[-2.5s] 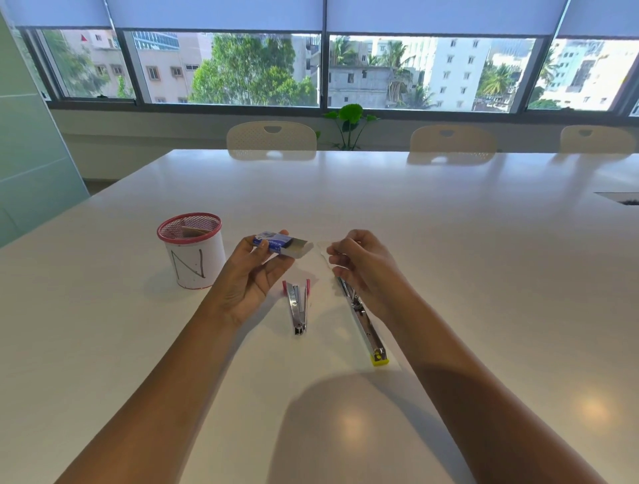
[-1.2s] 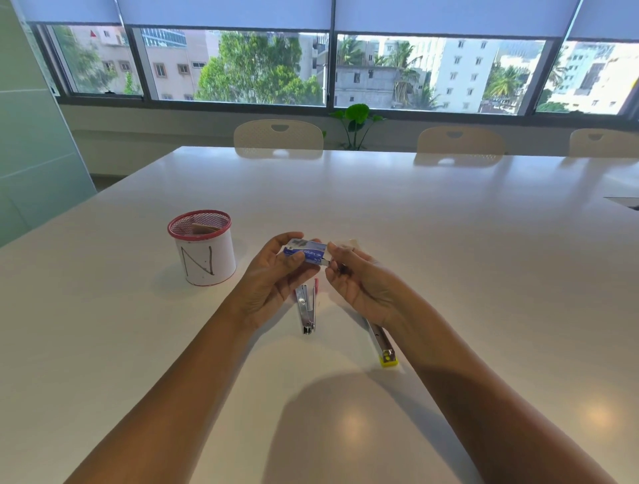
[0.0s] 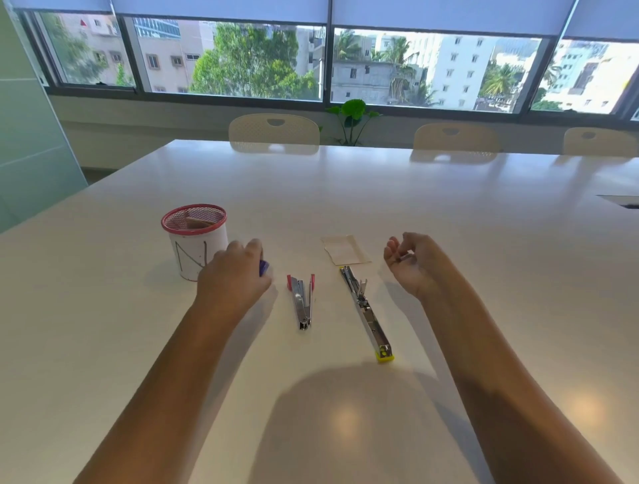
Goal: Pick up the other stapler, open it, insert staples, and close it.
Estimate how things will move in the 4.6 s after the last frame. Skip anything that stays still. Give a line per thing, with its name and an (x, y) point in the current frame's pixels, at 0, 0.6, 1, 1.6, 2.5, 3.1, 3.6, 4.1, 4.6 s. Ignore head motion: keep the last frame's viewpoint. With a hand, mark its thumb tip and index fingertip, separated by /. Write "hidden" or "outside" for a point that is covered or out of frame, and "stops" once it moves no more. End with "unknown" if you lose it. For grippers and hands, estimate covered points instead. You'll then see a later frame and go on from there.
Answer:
small blue staple box: (263, 267) (244, 283) (230, 294) stops
yellow-tipped metal stapler: (365, 311) (365, 311) (365, 311) (332, 283) (300, 285) (301, 288) (296, 290) (296, 292) (296, 296)
left hand: (268, 264)/(256, 252) (257, 280)/(231, 269) (293, 250)/(282, 246) (321, 257)/(332, 273) (311, 257)/(318, 270) (313, 261)/(325, 273) (315, 264)/(335, 275) (317, 268)/(336, 282) (319, 272)/(336, 289)
right hand: (394, 252)/(398, 236) (355, 259)/(347, 260) (366, 288)/(361, 282) (329, 254)/(330, 252) (326, 257)/(323, 249) (324, 259)/(324, 251) (328, 243)/(329, 239) (326, 249)/(327, 247) (326, 260)/(327, 262)

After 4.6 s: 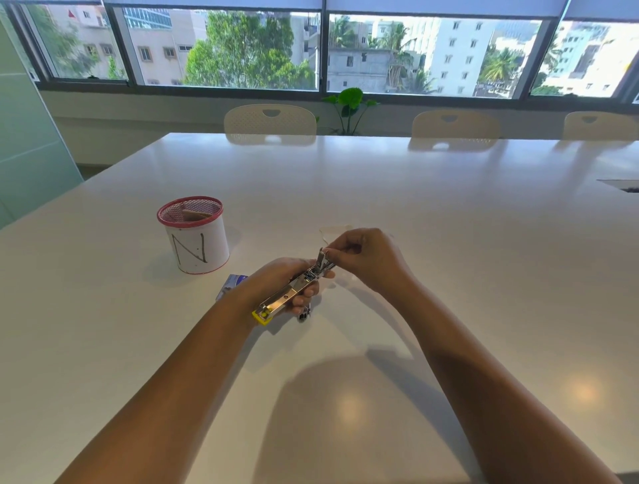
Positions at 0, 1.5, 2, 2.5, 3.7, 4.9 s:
yellow-tipped metal stapler: (295, 286) (298, 286) (288, 278) (292, 274) (298, 241) (345, 248)
left hand: (317, 262)/(334, 278) (319, 254)/(337, 270) (308, 244)/(329, 258) (309, 244)/(329, 260) (300, 242)/(306, 250) (267, 231)/(284, 243)
right hand: (323, 250)/(325, 251) (327, 246)/(332, 245) (330, 243)/(317, 243) (346, 236)/(325, 234) (280, 255)/(317, 191) (339, 224)/(352, 241)

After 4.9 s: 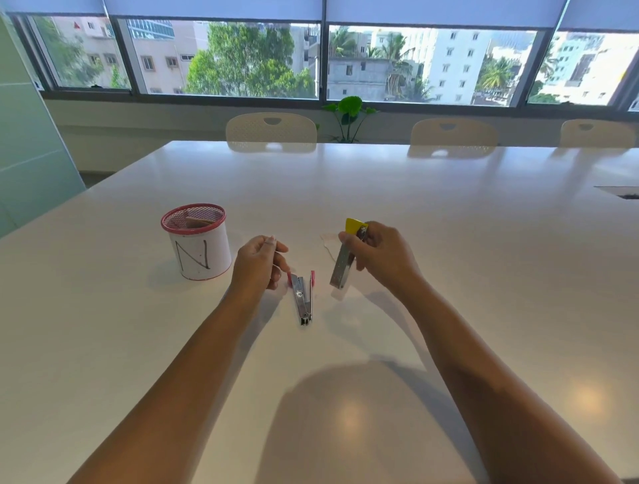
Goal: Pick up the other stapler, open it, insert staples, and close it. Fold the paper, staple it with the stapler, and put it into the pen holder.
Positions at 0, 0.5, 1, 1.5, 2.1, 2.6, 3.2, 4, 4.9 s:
yellow-tipped metal stapler: (346, 254) (365, 266) (377, 256) (359, 294) stops
small beige paper: (330, 245) (330, 245) (330, 245) (330, 245) (330, 245) (356, 254) (359, 258) (320, 232) (309, 236)
left hand: (270, 238)/(286, 249) (270, 240)/(286, 251) (272, 240)/(287, 252) (272, 240)/(286, 255) (280, 242)/(291, 258) (280, 241)/(291, 256) (279, 242)/(290, 257) (303, 249)/(301, 267) (299, 237)/(311, 253)
right hand: (341, 231)/(353, 248) (350, 245)/(360, 262) (349, 230)/(378, 254) (328, 277)/(362, 285) (349, 253)/(357, 242) (363, 264)/(380, 244) (369, 269)/(379, 262) (319, 252)/(326, 261) (329, 249)/(320, 240)

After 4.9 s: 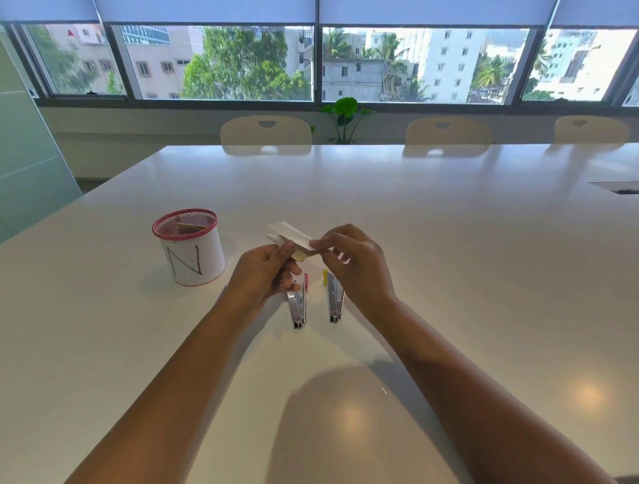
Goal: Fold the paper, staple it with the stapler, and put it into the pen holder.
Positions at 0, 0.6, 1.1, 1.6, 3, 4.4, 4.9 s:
yellow-tipped metal stapler: (333, 297) (333, 297) (333, 297) (333, 297) (333, 297) (309, 272) (312, 274)
small beige paper: (295, 240) (291, 241) (300, 245) (305, 244) (302, 245) stops
left hand: (290, 241)/(303, 256) (290, 243)/(300, 255) (296, 252)/(303, 259) (300, 252)/(310, 262) (291, 242)/(288, 257) (286, 241)/(299, 239) (300, 243)/(309, 247)
right hand: (321, 252)/(312, 243) (316, 257)/(307, 250) (308, 255)/(309, 251) (313, 250)/(316, 257) (338, 224)/(335, 239) (311, 263)/(309, 270) (308, 267)/(311, 272)

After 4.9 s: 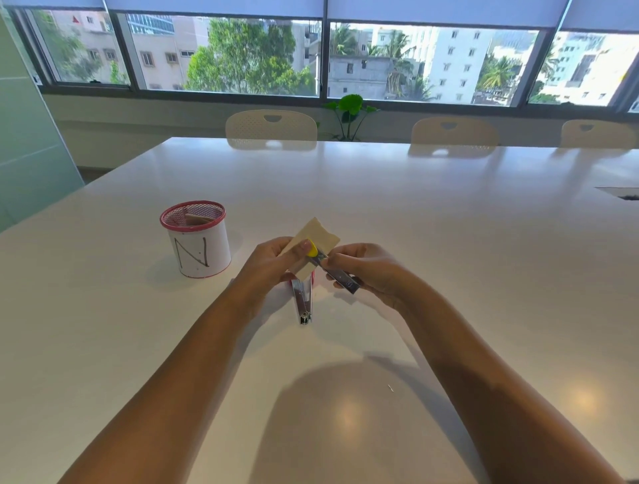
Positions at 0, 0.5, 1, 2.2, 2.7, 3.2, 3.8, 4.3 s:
yellow-tipped metal stapler: (332, 267) (333, 267) (348, 237) (360, 298) stops
small beige paper: (313, 244) (313, 244) (310, 231) (322, 248) (325, 260) (314, 254) stops
left hand: (310, 238)/(318, 242) (310, 238)/(318, 247) (296, 242)/(301, 242) (303, 254)/(309, 251) (311, 240)/(320, 254) (312, 249)/(313, 254) (312, 251)/(315, 257) (313, 251)/(314, 246)
right hand: (317, 262)/(319, 268) (319, 261)/(320, 264) (340, 226)/(342, 234) (341, 238)/(332, 227) (337, 231)/(335, 248) (317, 249)/(320, 256) (325, 251)/(318, 259) (317, 250)/(318, 259)

